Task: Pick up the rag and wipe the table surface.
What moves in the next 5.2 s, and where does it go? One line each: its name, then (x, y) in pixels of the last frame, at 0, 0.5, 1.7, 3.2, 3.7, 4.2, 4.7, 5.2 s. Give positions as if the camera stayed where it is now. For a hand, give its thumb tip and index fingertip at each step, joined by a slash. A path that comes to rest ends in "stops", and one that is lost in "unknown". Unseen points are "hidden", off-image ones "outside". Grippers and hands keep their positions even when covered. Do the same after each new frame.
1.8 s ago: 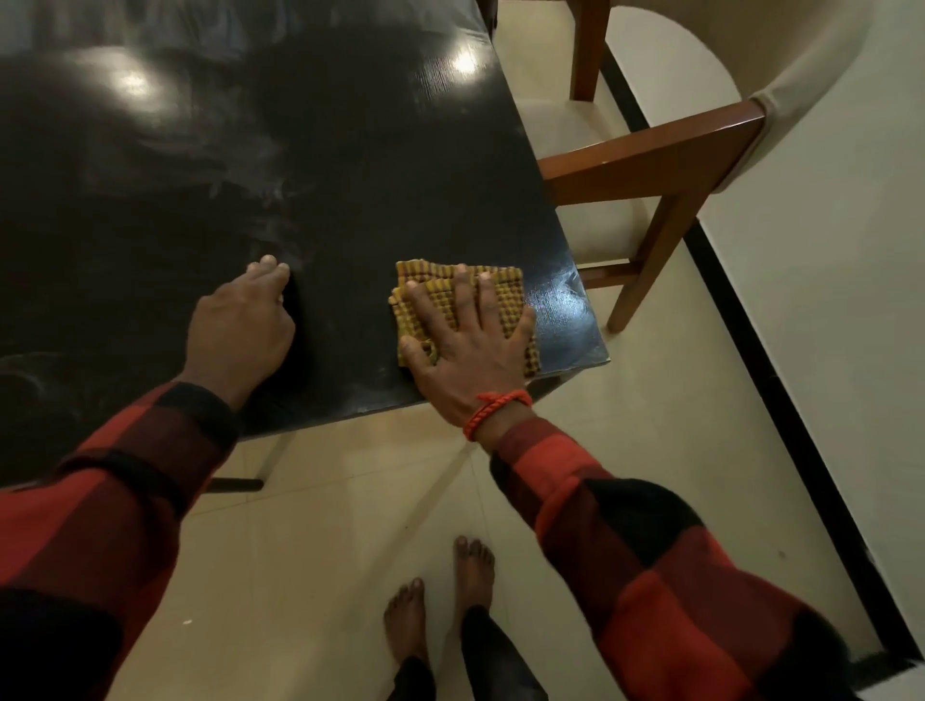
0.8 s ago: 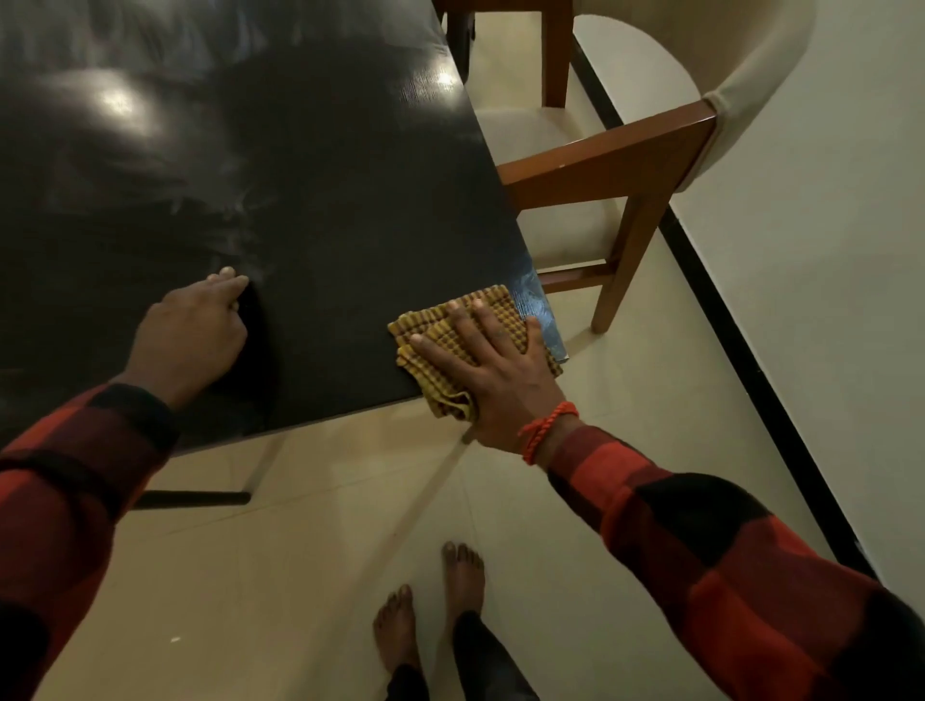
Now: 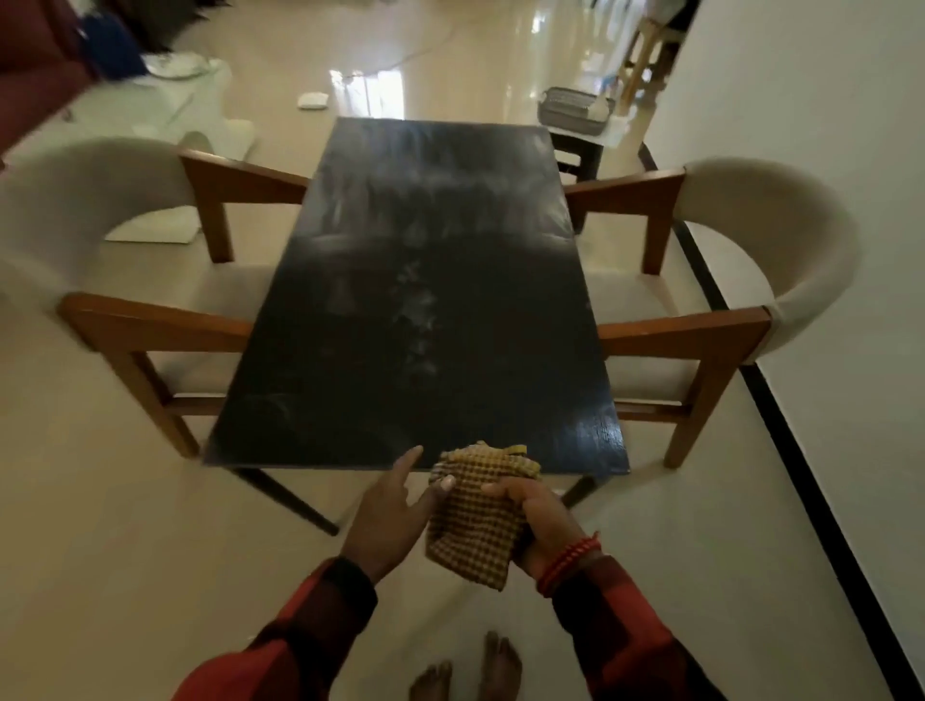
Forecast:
yellow checkered rag: (477, 513) (217, 557) outside outside outside outside (62, 5) (206, 0)
left hand: (451, 479)/(422, 442) (164, 533)/(118, 492) outside outside outside outside outside outside
right hand: (484, 490)/(474, 469) (219, 529)/(206, 509) outside outside outside outside (74, 2)/(84, 3) (218, 2)/outside

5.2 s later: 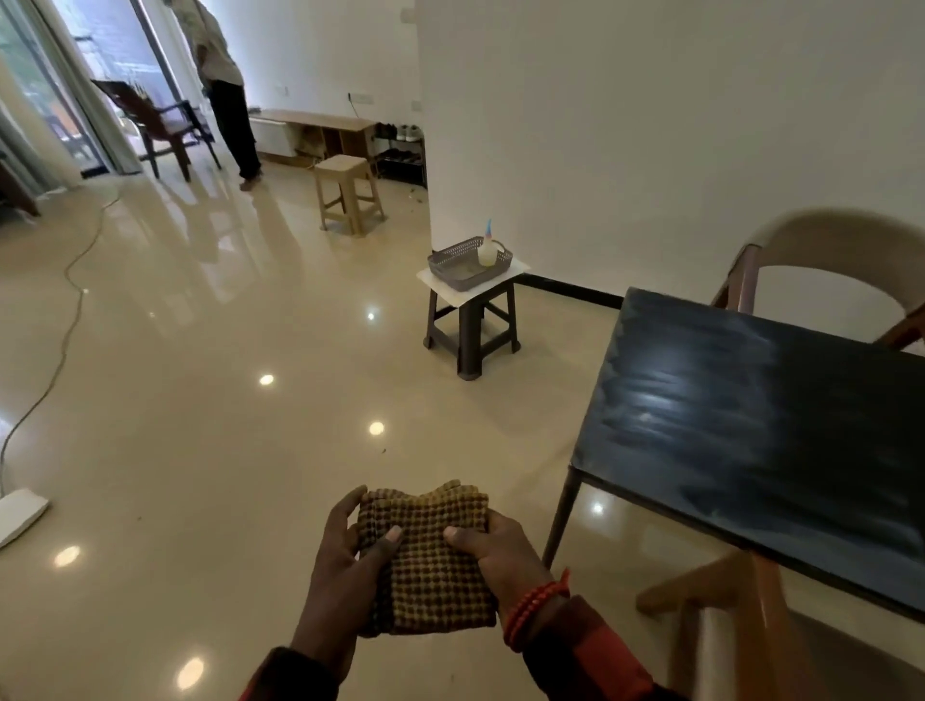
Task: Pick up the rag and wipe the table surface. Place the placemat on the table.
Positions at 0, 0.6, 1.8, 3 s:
yellow checkered rag: (426, 559) (383, 313) (436, 192) (463, 263)
left hand: (395, 526)/(372, 486) (370, 295)/(361, 279) (434, 187)/(435, 180) (454, 267)/(464, 254)
right hand: (448, 533)/(445, 521) (401, 310)/(404, 308) (448, 194)/(452, 195) (470, 271)/(470, 269)

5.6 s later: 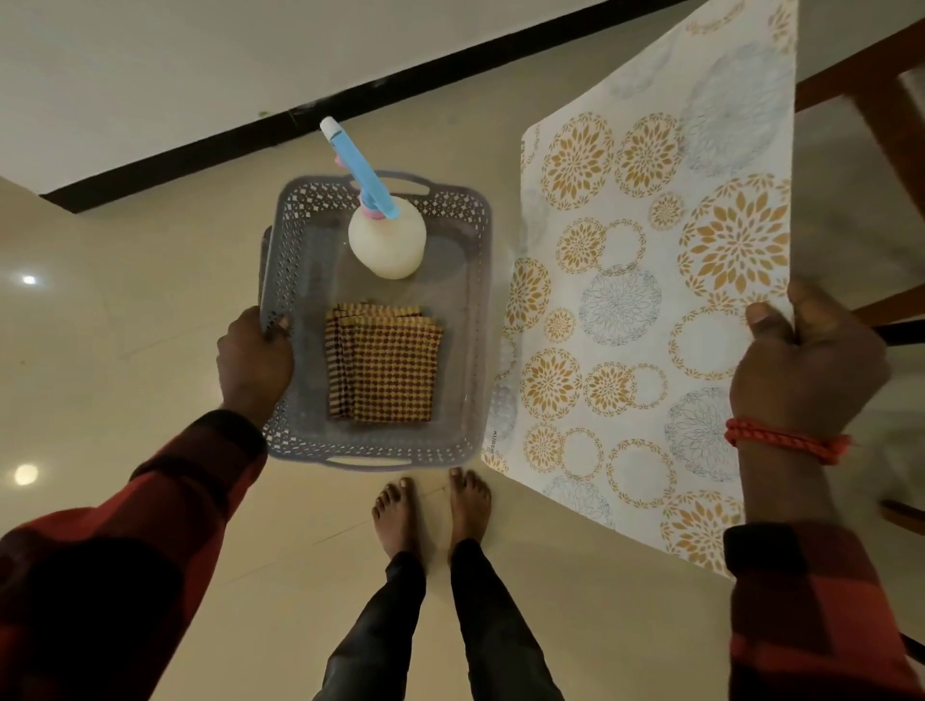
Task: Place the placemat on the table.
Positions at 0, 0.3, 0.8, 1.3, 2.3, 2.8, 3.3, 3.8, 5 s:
white floral placemat: (643, 296) (822, 289) hidden hidden hidden hidden hidden hidden hidden
left hand: (278, 324)/(273, 324) (276, 330)/(271, 327) (284, 323)/(285, 295) unknown
right hand: (768, 295)/(780, 275) (796, 293)/(811, 268) outside unknown

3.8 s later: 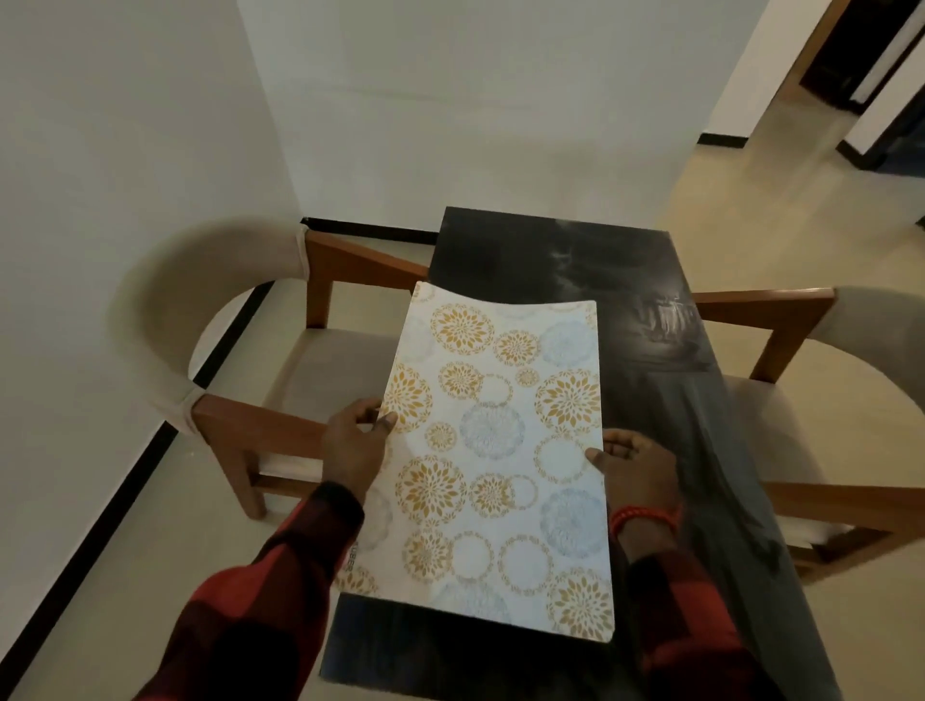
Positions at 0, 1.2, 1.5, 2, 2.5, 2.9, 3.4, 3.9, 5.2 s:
white floral placemat: (488, 445) (479, 366) (478, 367) (484, 353) (562, 346) (673, 368) (703, 387) (668, 387) (652, 383)
left hand: (390, 412)/(392, 404) (413, 357)/(413, 356) (408, 357)/(408, 351) (409, 358)/(402, 360) (469, 336)/(470, 332) (567, 356)/(569, 352) (611, 378)/(615, 373) (595, 377)/(594, 371) (585, 378)/(576, 373)
right hand: (587, 455)/(597, 438) (546, 378)/(553, 368) (543, 379)/(549, 371) (557, 365)/(558, 353) (656, 363)/(659, 352) (775, 379)/(783, 369) (793, 397)/(797, 384) (753, 399)/(745, 387) (727, 402)/(727, 393)

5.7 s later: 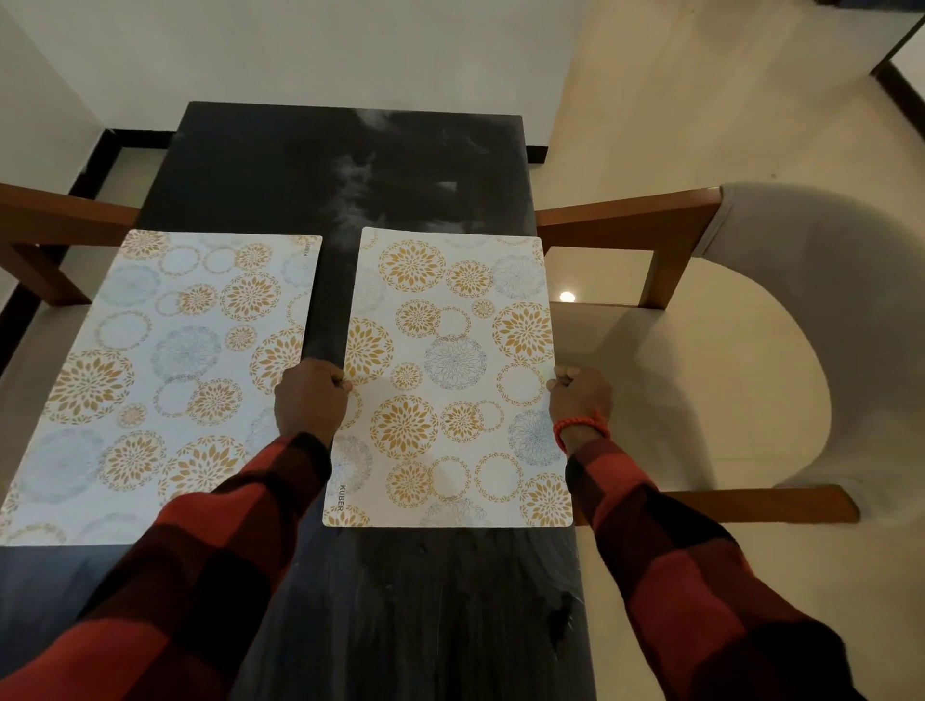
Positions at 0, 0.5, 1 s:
left hand: (343, 381)/(342, 384) (337, 380)/(343, 389) (375, 411)/(365, 385)
right hand: (555, 382)/(560, 369) (557, 374)/(557, 362) (527, 411)/(539, 385)

